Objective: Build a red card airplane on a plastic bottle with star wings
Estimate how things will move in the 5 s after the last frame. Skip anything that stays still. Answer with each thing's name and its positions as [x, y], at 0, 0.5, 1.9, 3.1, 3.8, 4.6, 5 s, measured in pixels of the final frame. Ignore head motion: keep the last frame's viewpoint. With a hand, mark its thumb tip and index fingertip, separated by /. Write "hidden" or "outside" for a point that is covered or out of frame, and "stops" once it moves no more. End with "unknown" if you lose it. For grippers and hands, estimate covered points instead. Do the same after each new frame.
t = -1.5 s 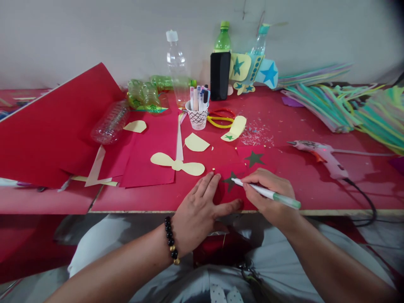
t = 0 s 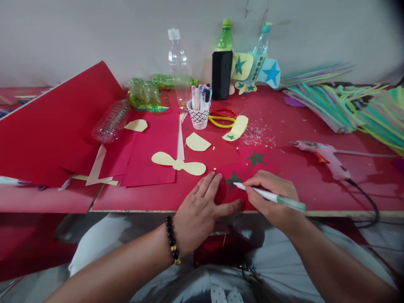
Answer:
white and green marker: [270, 196] [266, 195] [278, 193] [279, 194] [277, 192] [266, 185] [269, 185]
right hand: [247, 186]/[245, 190] [245, 187]/[240, 187] [256, 183]/[254, 185] [257, 182]/[256, 184] [255, 183]/[253, 183] [248, 179]/[243, 174] [250, 179]/[246, 176]

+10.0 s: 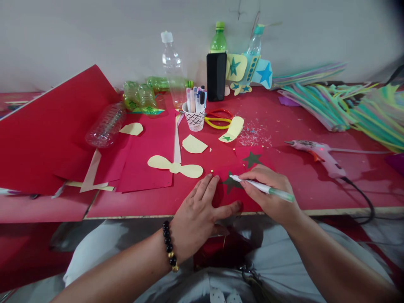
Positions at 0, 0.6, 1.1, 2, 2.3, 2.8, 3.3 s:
white and green marker: [262, 188] [263, 190] [269, 187] [274, 192] [276, 191] [329, 172] [296, 190]
right hand: [243, 181]/[239, 180] [244, 184]/[240, 184] [249, 180]/[245, 181] [251, 185]/[249, 190] [252, 184]/[250, 190] [310, 158]/[300, 149] [281, 187]/[273, 179]

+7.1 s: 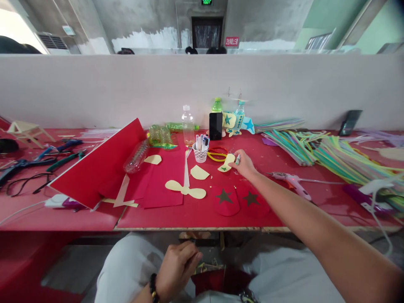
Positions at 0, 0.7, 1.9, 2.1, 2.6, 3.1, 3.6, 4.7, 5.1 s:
white and green marker: [238, 159] hidden [237, 167] [241, 163] [279, 178] [278, 190] [280, 191] [271, 193] [270, 194]
yellow card strip with green star: [227, 163] hidden [231, 173] stops
left hand: [198, 251]/[194, 264] [199, 252]/[195, 265] [200, 253]/[197, 265] [199, 253]/[196, 264] [199, 256]/[190, 271] [195, 254]/[190, 269] [178, 200]/[182, 198] [184, 191]/[183, 194] [170, 189]/[177, 190]

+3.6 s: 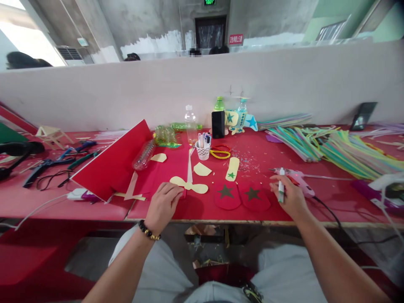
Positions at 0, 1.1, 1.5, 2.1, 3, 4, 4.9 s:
white and green marker: [281, 186] [273, 189] [272, 190] [272, 188] [270, 187] stops
yellow paper propeller: [189, 186] [193, 182] [181, 182] [170, 186] stops
clear ribbed plastic bottle: [144, 156] [144, 156] [144, 156] [144, 156] [139, 149] [192, 209] [208, 229]
left hand: [180, 194]/[184, 192] [186, 186]/[186, 189] [174, 184]/[180, 186] [162, 189]/[175, 187] [143, 160]/[128, 151] [181, 238]/[176, 213] [197, 264]/[192, 226]
right hand: [272, 186]/[270, 179] [276, 189]/[264, 184] [277, 188]/[261, 183] [277, 187]/[261, 181] [275, 185]/[260, 179] [276, 186]/[262, 178] [268, 196]/[266, 183]

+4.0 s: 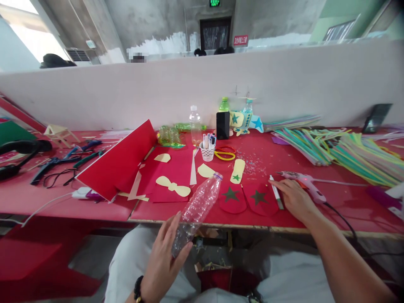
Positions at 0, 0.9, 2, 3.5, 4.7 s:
yellow paper propeller: [173, 187] [173, 187] [177, 187] [236, 151] [227, 157]
clear ribbed plastic bottle: [196, 212] [213, 234] [249, 217] [261, 226] hidden
small red card sheet: [173, 174] [173, 174] [173, 174] [173, 174] [193, 196]
left hand: [185, 241]/[180, 215] [201, 270]/[197, 230] [180, 187]/[180, 181] [242, 145]/[239, 141] [197, 230]/[204, 223]
right hand: [284, 190]/[269, 181] [276, 201]/[274, 187] [285, 218]/[280, 206] [309, 223]/[294, 210] unknown

